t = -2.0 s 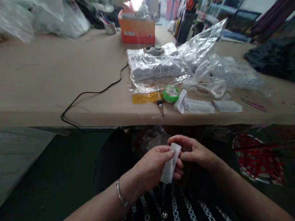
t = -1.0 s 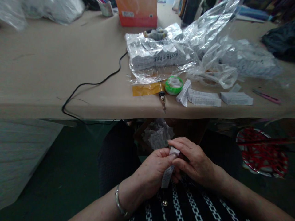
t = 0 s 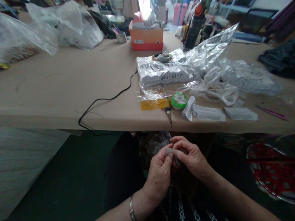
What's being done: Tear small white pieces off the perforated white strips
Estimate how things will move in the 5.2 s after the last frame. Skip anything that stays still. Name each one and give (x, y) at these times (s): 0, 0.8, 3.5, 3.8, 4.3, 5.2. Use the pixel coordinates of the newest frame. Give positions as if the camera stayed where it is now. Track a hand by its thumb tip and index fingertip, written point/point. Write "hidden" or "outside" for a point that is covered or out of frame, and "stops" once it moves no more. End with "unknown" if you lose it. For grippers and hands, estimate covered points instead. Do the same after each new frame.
white perforated strip: (171, 153) (171, 135) hidden hidden hidden hidden
white perforated strip: hidden hidden hidden hidden (192, 117) (185, 145)
left hand: (175, 151)/(178, 148) (171, 132)/(173, 134) (162, 154)/(159, 143) (167, 152)/(167, 150) (181, 145)/(182, 149) (192, 136)/(191, 138)
right hand: (173, 150)/(174, 155) (174, 130)/(174, 133) (196, 139)/(193, 132) (194, 126)/(193, 116) (196, 123)/(192, 124) (213, 122)/(207, 120)

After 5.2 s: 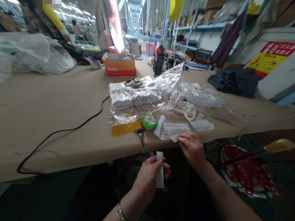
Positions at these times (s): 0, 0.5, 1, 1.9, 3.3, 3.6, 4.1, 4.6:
white perforated strip: (159, 170) (160, 173) (161, 173) (163, 176) (161, 198) (158, 198) (153, 195) (148, 190)
left hand: (165, 158)/(164, 160) (164, 162)/(167, 163) (166, 162)/(166, 163) (166, 164)/(168, 165) (169, 183)/(171, 196) (167, 184)/(168, 198) (161, 178)/(163, 186) (155, 175)/(157, 184)
right hand: (180, 140)/(176, 139) (165, 176)/(162, 182) (166, 175)/(161, 175) (191, 154)/(188, 155) (165, 192)/(159, 184) (162, 191)/(154, 177) (158, 184)/(153, 167) (150, 172)/(153, 174)

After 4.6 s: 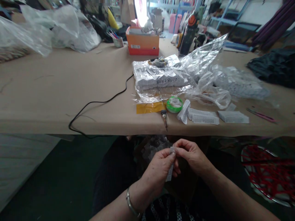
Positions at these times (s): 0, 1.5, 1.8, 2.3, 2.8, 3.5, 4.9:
white perforated strip: (171, 163) (166, 136) (166, 143) hidden hidden hidden hidden
white perforated strip: hidden hidden hidden hidden (187, 122) (185, 146) (187, 151)
left hand: (179, 152)/(179, 160) (164, 131)/(166, 134) (163, 137)/(165, 141) (160, 142)/(162, 142) (182, 143)/(183, 147) (187, 137)/(188, 138) (190, 141)/(191, 144)
right hand: (174, 148)/(175, 151) (169, 130)/(168, 134) (174, 131)/(172, 131) (189, 113)/(188, 114) (192, 127)/(187, 128) (204, 127)/(199, 123) (231, 127)/(229, 120)

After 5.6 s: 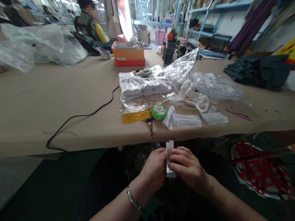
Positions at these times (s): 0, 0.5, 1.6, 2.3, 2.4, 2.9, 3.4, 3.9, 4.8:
white perforated strip: (170, 160) (167, 160) (166, 177) (161, 176) (160, 175) (151, 149) (151, 145) (151, 144) hidden
left hand: (176, 150)/(175, 153) (171, 149)/(171, 153) (174, 166)/(176, 174) (167, 162)/(171, 169) (165, 161)/(168, 168) (152, 150)/(155, 151) (149, 143)/(152, 146) (149, 140)/(152, 143) (162, 147)/(165, 151)
right hand: (175, 167)/(169, 168) (170, 170)/(164, 171) (171, 169)/(165, 155) (166, 159)/(165, 154) (163, 157)/(164, 159) (154, 147)/(155, 149) (154, 141)/(154, 144) (154, 138)/(154, 142) (176, 138)/(171, 139)

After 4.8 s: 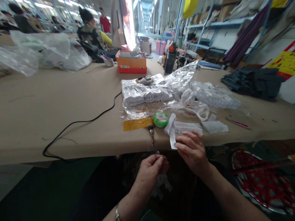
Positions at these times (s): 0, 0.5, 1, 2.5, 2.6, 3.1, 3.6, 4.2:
white perforated strip: (173, 141) (171, 167) (174, 169) (178, 174) (175, 175) (171, 174) (170, 175) (171, 183)
white perforated strip: hidden hidden hidden (194, 158) (179, 171) hidden hidden hidden
left hand: (165, 157)/(167, 160) (175, 154)/(175, 154) (177, 157)/(179, 158) (179, 163)/(182, 164) (178, 164)/(180, 163) (173, 163)/(172, 163) (174, 163)/(175, 165) (176, 166)/(180, 173)
right hand: (178, 148)/(174, 149) (188, 141)/(185, 133) (189, 151)/(184, 153) (200, 166)/(195, 164) (185, 179)/(178, 179) (176, 183)/(168, 183) (176, 186)/(173, 179) (172, 163)/(173, 165)

